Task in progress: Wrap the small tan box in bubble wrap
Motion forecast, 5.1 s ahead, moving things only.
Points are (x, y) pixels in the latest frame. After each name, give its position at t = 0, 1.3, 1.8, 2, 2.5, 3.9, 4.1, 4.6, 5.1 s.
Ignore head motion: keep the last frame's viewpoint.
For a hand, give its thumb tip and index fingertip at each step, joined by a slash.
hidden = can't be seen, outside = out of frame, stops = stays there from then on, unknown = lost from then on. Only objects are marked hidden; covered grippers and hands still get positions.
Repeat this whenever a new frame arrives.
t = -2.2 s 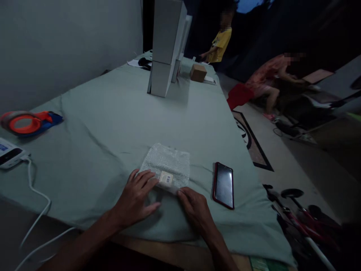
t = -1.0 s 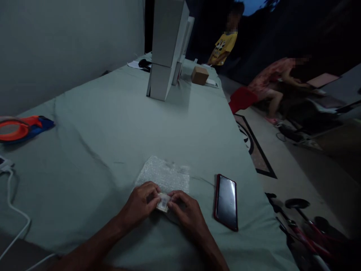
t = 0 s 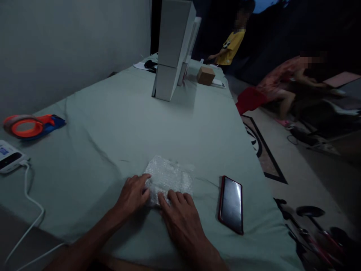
small tan box: (160, 196) (166, 203) hidden hidden hidden (168, 208) stops
bubble wrap sheet: (168, 181) (175, 189) (176, 189) (177, 189) (172, 183) (172, 187) stops
left hand: (145, 188)/(150, 177) (157, 198)/(167, 197) (162, 204)/(169, 204) (163, 205)/(172, 203) (165, 204)/(173, 199) (166, 204)/(173, 176) (165, 204)/(174, 176) (165, 204)/(177, 183) (167, 204)/(176, 200)
right hand: (163, 206)/(158, 195) (188, 213)/(184, 206) (184, 205)/(193, 190) (183, 204)/(191, 188) (175, 197)/(187, 183) (185, 185)/(184, 170) (184, 180)/(187, 165) (177, 187)/(175, 169) (184, 174)/(186, 164)

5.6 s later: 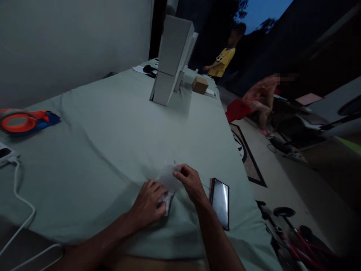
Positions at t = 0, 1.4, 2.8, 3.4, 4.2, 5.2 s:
small tan box: (165, 205) (161, 210) (163, 189) (162, 187) (159, 185) (159, 183)
bubble wrap sheet: (166, 188) (161, 208) (163, 187) (162, 184) stops
left hand: (162, 202)/(169, 195) (155, 203)/(165, 195) (162, 186)/(162, 164) (163, 182)/(163, 165) (157, 183)/(160, 166) (156, 182)/(161, 167)
right hand: (174, 172)/(174, 171) (172, 212)/(162, 205) (171, 183)/(173, 172) (167, 181)/(165, 176) (166, 196)/(159, 186) (162, 195)/(157, 186)

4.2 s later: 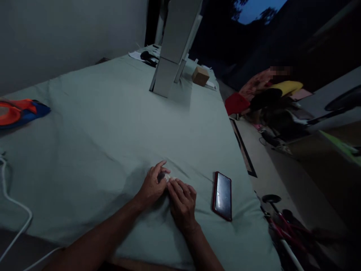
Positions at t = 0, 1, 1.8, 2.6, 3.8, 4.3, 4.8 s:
right hand: (174, 192)/(167, 182) (170, 191)/(165, 183) (176, 194)/(170, 185) (174, 194)/(170, 183) (172, 188)/(168, 177) (181, 187)/(176, 179) (175, 182)/(171, 177)

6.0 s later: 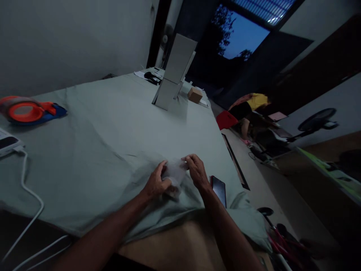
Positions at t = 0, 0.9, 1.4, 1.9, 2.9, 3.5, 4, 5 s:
bubble wrap sheet: (174, 178) (170, 184) (173, 181) (176, 183) (173, 185) (170, 178) (173, 181) (172, 184)
left hand: (169, 181)/(168, 163) (168, 168)/(174, 166) (165, 166)/(168, 163) (173, 172)/(168, 163) (168, 166)/(170, 157) (157, 150)/(160, 149) (165, 179)/(169, 170) (166, 198)/(164, 188)
right hand: (187, 156)/(183, 161) (173, 175)/(178, 170) (194, 169)/(189, 175) (187, 175)/(185, 175) (190, 176)/(185, 174) (194, 168)/(191, 172) (184, 185)/(178, 182) (193, 234)/(191, 209)

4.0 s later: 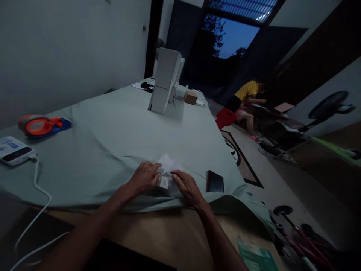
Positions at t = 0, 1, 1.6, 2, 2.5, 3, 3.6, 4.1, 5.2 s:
bubble wrap sheet: (166, 175) (165, 177) (161, 178) (161, 178) (161, 178) (161, 178) (161, 176) (167, 180) (162, 187)
pale green tablecloth: (139, 149) (138, 150) (137, 157) (141, 160) (138, 159) (141, 159) stops
left hand: (157, 172)/(161, 165) (157, 189)/(156, 180) (185, 244)/(192, 237) outside/(204, 259) outside/(205, 266) outside/(202, 270) outside/(202, 267) (179, 230)/(180, 230) (148, 193)/(149, 183)
right hand: (174, 176)/(169, 174) (186, 222)/(183, 199) outside/(185, 260) (260, 262)/(240, 231) outside/(282, 270) (251, 247)/(237, 231) (173, 192)/(170, 184) (172, 223)/(169, 226) (171, 205)/(166, 203)

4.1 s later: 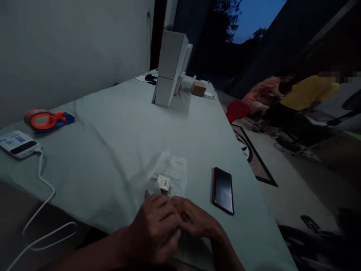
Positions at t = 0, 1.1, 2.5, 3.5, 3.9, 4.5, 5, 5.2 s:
small tan box: (164, 184) (164, 184) (164, 184) (171, 174) (165, 178) stops
bubble wrap sheet: (168, 177) (163, 184) (162, 181) (162, 181) (162, 181) (162, 181) (165, 168) (165, 168)
left hand: (178, 231)/(179, 230) (148, 190)/(149, 179) (163, 199)/(160, 173) (162, 207)/(163, 187) (151, 212)/(154, 193) (145, 200)/(151, 201) (158, 178)/(158, 175) (160, 175)/(160, 175)
right hand: (171, 222)/(168, 225) (172, 203)/(166, 201) (167, 186)/(164, 174) (173, 181)/(174, 168) (167, 185)/(167, 172) (167, 187)/(167, 171) (172, 182)/(173, 181) (173, 179)/(174, 181)

